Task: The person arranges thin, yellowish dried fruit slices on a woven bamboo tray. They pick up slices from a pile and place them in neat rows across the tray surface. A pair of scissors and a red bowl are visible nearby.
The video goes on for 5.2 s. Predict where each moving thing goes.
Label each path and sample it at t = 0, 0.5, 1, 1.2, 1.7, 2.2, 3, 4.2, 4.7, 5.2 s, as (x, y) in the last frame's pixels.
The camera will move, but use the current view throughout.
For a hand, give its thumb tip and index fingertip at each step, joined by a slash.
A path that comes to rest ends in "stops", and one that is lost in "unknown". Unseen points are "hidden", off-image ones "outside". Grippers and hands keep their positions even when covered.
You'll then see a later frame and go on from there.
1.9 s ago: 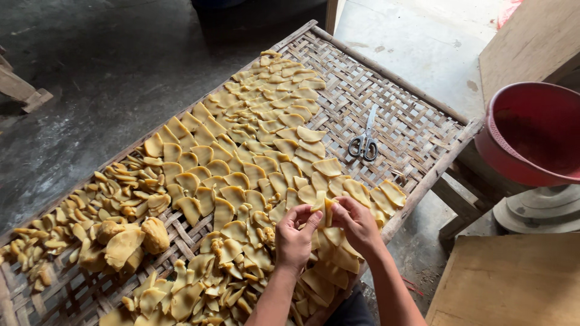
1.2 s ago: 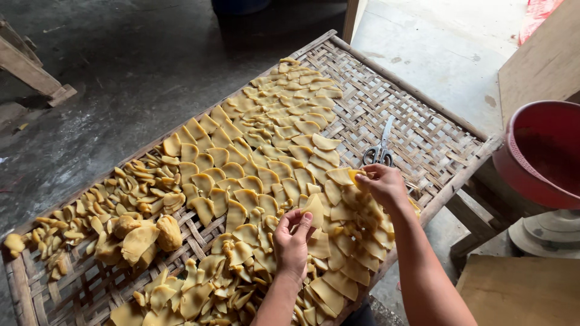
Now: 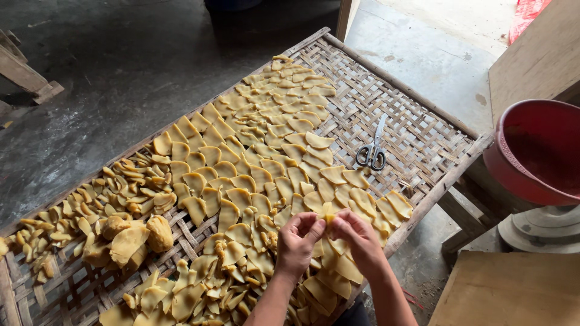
small stack of yellow slices: (326, 216) (320, 215) (307, 218) (316, 216) (327, 216) (331, 222) (312, 222) (330, 221) (344, 200) (362, 190)
thin yellow slice: hidden (347, 209) (374, 191) (375, 192) (375, 192) (375, 192) (375, 192) (375, 192) (375, 192) hidden
left hand: (322, 221)/(321, 217) (312, 215)/(313, 212) (298, 217)/(300, 218) (306, 218)/(308, 215) (324, 221)/(322, 213) (327, 223)/(330, 216) (304, 223)/(305, 217) (325, 222)/(330, 220) (333, 196)/(336, 194) (358, 194)/(358, 189)
right hand: (338, 220)/(332, 222) (356, 199)/(361, 194) (375, 191)/(376, 181) (341, 206)/(343, 202) (334, 223)/(333, 218) (333, 228)/(339, 225) (383, 183)/(387, 170) (338, 226)/(343, 225) (405, 182)/(409, 172) (369, 203)/(367, 197)

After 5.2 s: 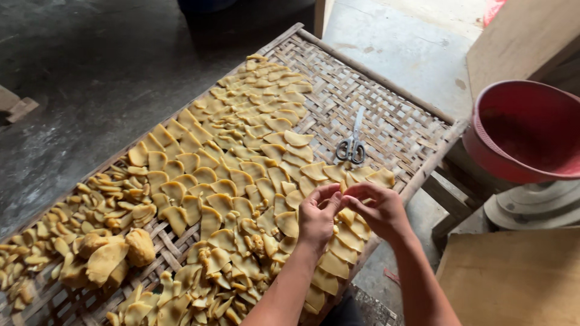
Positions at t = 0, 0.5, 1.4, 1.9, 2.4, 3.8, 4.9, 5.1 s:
black-handled scissors: (353, 142) (353, 142) (353, 142) (353, 142) (353, 142) (352, 139) (88, 284) (78, 309)
small stack of yellow slices: (343, 188) (358, 198) (325, 196) (336, 207) hidden hidden hidden hidden
left hand: (338, 193)/(339, 187) (356, 201)/(353, 196) (314, 195)/(313, 191) (336, 201)/(334, 198) (342, 211)/(344, 204) (325, 231)/(330, 225) (97, 294)/(88, 289) (98, 305)/(81, 304)
right hand: (350, 201)/(348, 195) (359, 201)/(356, 203) (412, 178)/(411, 174) (368, 200)/(372, 189) (407, 170)/(408, 167) (345, 161)/(359, 148) (117, 294)/(113, 304) (108, 315)/(124, 315)

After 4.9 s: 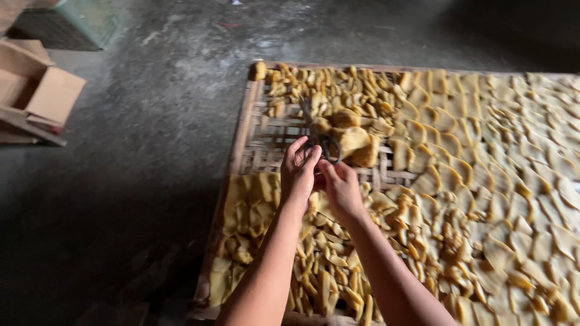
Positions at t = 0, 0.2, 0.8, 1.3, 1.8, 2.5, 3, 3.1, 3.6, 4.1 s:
black-handled scissors: (317, 138) (289, 144) stops
thick stack of yellow slices: hidden hidden (350, 135) (389, 140) (559, 212) outside outside outside outside (565, 246)
left hand: (316, 149)/(307, 139) (296, 153)/(285, 141) (314, 160)/(305, 149) (380, 141)/(363, 121) (550, 215)/(539, 197) outside outside outside outside (541, 226)/(544, 225)
right hand: (324, 161)/(313, 163) (303, 166)/(304, 175) (326, 151)/(371, 129) (402, 148)/(378, 148) outside/(576, 233) outside outside outside outside outside

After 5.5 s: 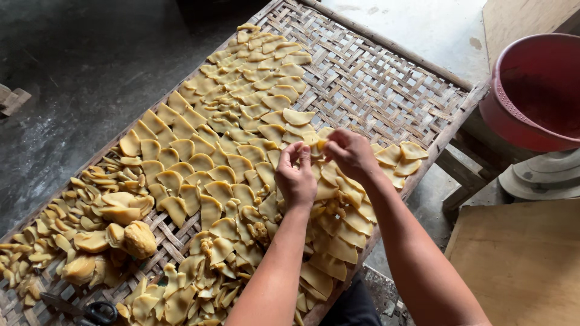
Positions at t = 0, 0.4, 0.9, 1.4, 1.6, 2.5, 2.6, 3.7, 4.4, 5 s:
thick stack of yellow slices: (313, 145) (297, 144) (316, 141) (321, 145) (318, 148) (328, 139) (335, 140) (314, 149) (318, 154) (278, 153)
thin yellow slice: (323, 144) (348, 128) (349, 130) (350, 131) (350, 131) hidden hidden hidden hidden hidden
left hand: (306, 146)/(302, 145) (280, 149)/(283, 145) (306, 150)/(304, 144) (315, 153)/(313, 150) (309, 153)/(307, 148) (328, 148)/(326, 142) (332, 149)/(330, 142) (298, 153)/(299, 146) (312, 156)/(311, 149) (260, 158)/(261, 152)
right hand: (329, 143)/(327, 144) (358, 116)/(357, 118) (319, 150)/(331, 147) (327, 155)/(330, 157) (333, 151)/(336, 154) (347, 142)/(356, 140) (335, 150)/(344, 153) (379, 137)/(383, 125) (323, 159)/(325, 161) (333, 111)/(334, 106)

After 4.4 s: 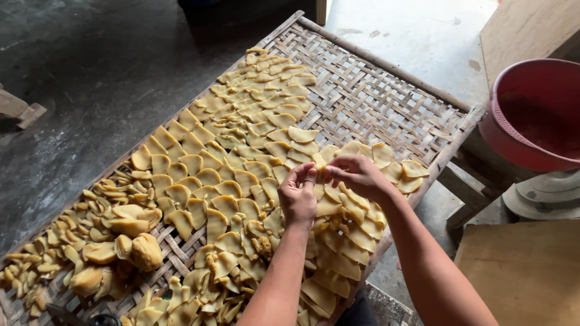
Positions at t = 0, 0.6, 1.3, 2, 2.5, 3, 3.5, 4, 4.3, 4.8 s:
thick stack of yellow slices: (320, 168) (280, 166) (293, 166) (284, 168) (302, 171) (304, 165) (256, 169) (274, 159) (288, 157) (287, 159)
thin yellow slice: hidden (334, 137) (319, 141) (319, 141) (319, 141) (319, 141) hidden hidden hidden hidden
left hand: (314, 170)/(313, 163) (263, 172)/(264, 166) (291, 171)/(290, 164) (270, 171)/(270, 164) (300, 173)/(298, 165) (299, 170)/(298, 161) (243, 175)/(240, 169) (268, 164)/(266, 157) (286, 162)/(285, 155) (276, 166)/(272, 158)
right hand: (325, 173)/(326, 175) (334, 126)/(336, 121) (293, 172)/(303, 171) (352, 123)/(356, 121) (299, 174)/(312, 174) (305, 167)/(308, 173) (318, 122)/(321, 118) (296, 133)/(301, 123) (291, 162)/(297, 163) (306, 153)/(307, 155)

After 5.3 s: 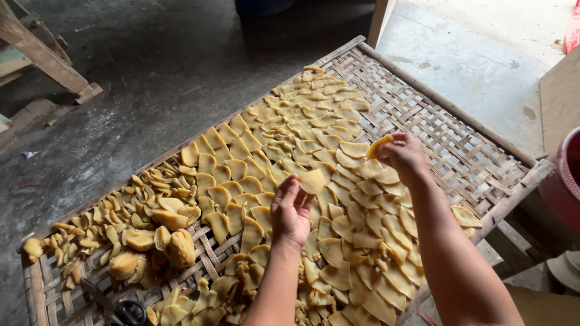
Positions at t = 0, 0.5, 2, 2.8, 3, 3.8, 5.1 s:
thick stack of yellow slices: (312, 181) (335, 184) hidden hidden hidden hidden hidden
clump of yellow slices: hidden hidden (158, 240) (167, 252) (198, 251) (308, 222) (322, 220)
left hand: (293, 183)/(292, 176) (317, 190)/(321, 184) (157, 259)/(157, 251) (155, 265)/(165, 251) (190, 265)/(194, 247) (298, 237)/(302, 227) (308, 222)/(306, 214)
right hand: (382, 145)/(389, 137) (339, 195)/(337, 181) (168, 242)/(168, 231) (180, 263)/(169, 249) (203, 278)/(200, 252) (313, 234)/(318, 226) (390, 195)/(391, 188)

